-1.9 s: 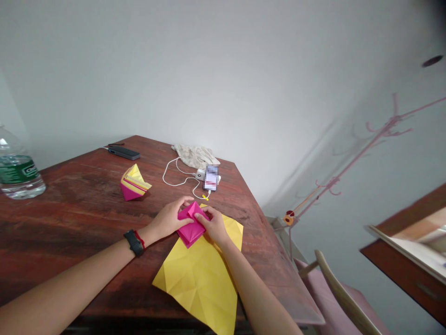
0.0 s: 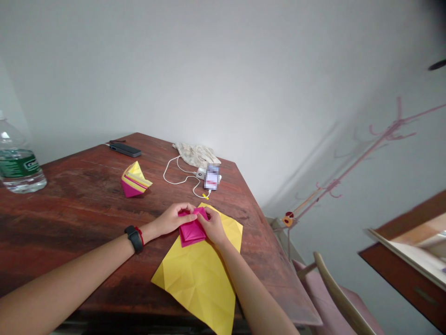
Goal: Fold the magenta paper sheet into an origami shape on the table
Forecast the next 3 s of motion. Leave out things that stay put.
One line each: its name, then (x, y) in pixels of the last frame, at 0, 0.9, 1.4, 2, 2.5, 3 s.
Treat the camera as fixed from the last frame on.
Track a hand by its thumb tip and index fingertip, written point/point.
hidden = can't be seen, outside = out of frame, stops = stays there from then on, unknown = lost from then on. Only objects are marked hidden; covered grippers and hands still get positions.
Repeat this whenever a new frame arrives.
magenta folded paper: (192, 228) (193, 220) (192, 217) (188, 211) (197, 212) (195, 215)
left hand: (199, 217)/(193, 219) (192, 212)/(188, 211) (189, 210)/(189, 207) (187, 200)/(187, 193) (194, 209)/(196, 207) (194, 210)/(196, 207)
right hand: (196, 214)/(197, 218) (198, 214)/(196, 211) (203, 210)/(200, 209) (194, 218)/(193, 218) (195, 215)/(198, 213) (198, 212)/(200, 220)

